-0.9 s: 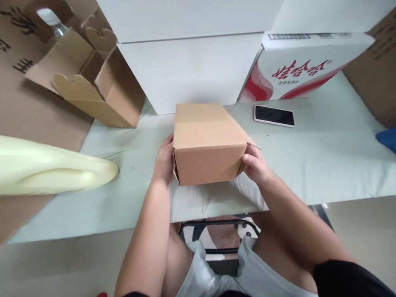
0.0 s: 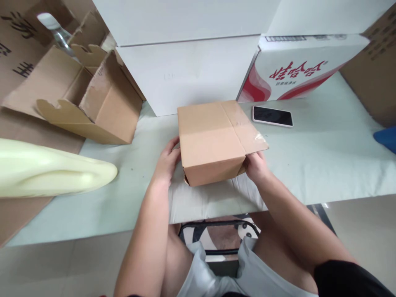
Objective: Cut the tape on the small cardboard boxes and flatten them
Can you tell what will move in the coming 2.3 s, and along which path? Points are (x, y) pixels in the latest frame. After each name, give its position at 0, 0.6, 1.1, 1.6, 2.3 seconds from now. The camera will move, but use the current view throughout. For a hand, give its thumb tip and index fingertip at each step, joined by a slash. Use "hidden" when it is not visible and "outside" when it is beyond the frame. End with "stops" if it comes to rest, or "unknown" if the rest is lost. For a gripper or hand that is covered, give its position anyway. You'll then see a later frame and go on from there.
right hand: (242, 145)/(232, 140) (237, 148)/(230, 146) (230, 153)/(232, 147) stops

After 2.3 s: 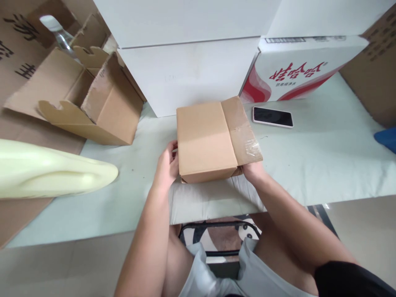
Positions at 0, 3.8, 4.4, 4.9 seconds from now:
left hand: (184, 149)/(183, 143) (179, 150)/(178, 144) (185, 150)/(187, 143) (191, 164)/(189, 140)
right hand: (230, 152)/(231, 147) (260, 143)/(240, 149) (249, 141)/(251, 145) (250, 141)/(251, 144)

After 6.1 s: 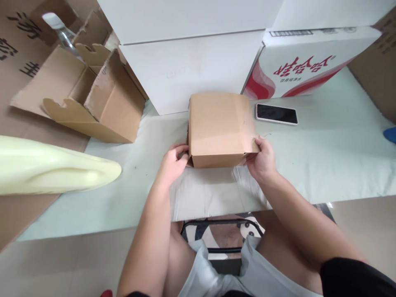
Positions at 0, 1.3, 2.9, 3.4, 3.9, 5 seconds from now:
small taped brown cardboard box: (221, 130) (215, 126) (210, 140) (207, 141) (206, 142) (211, 149)
left hand: (186, 154)/(192, 150) (183, 143)/(178, 143) (170, 137)/(177, 141) (165, 133)/(175, 142) (173, 133)/(177, 136) (183, 151)/(172, 137)
right hand: (254, 139)/(254, 141) (251, 138)/(253, 145) (247, 140)/(246, 149) (244, 147)/(238, 145) (244, 145)/(240, 145) (250, 144)/(246, 148)

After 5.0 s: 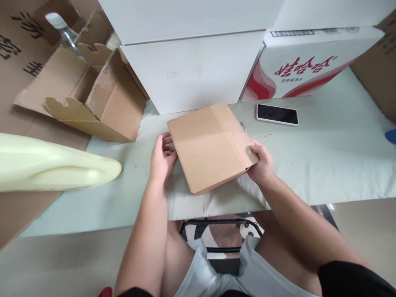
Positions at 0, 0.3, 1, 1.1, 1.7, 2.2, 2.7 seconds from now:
small taped brown cardboard box: (211, 148) (214, 143) (209, 152) (209, 152) (215, 152) (219, 154) (220, 155)
left hand: (183, 150)/(173, 136) (183, 143)/(171, 130) (174, 138)/(165, 131) (169, 137)/(164, 132) (171, 142)/(166, 143) (180, 148)/(176, 144) (182, 146)/(177, 141)
right hand: (250, 144)/(246, 149) (256, 142)/(246, 140) (248, 144)/(245, 149) (249, 143)/(248, 149) (255, 139)/(256, 147) (260, 137)/(261, 145) (262, 137)/(261, 145)

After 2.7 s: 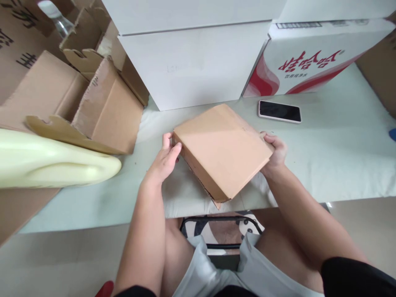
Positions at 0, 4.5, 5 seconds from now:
right hand: (265, 134)/(264, 142) (233, 147)/(228, 153) (232, 147)/(227, 153)

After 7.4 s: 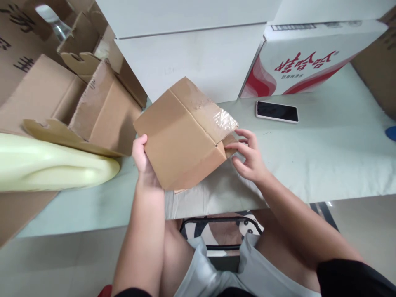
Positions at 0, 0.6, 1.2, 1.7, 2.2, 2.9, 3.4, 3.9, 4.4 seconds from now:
small taped brown cardboard box: (184, 135) (192, 139) (196, 136) (197, 140) (195, 143) (186, 133) (188, 132) (191, 129) (192, 129)
right hand: (234, 158)/(225, 149) (219, 168)/(222, 143) (236, 145)/(247, 128) (242, 142)/(254, 128) (242, 142)/(252, 120) (225, 161)/(225, 144) (223, 165)/(219, 158) (223, 170)/(216, 164) (220, 170)/(212, 159)

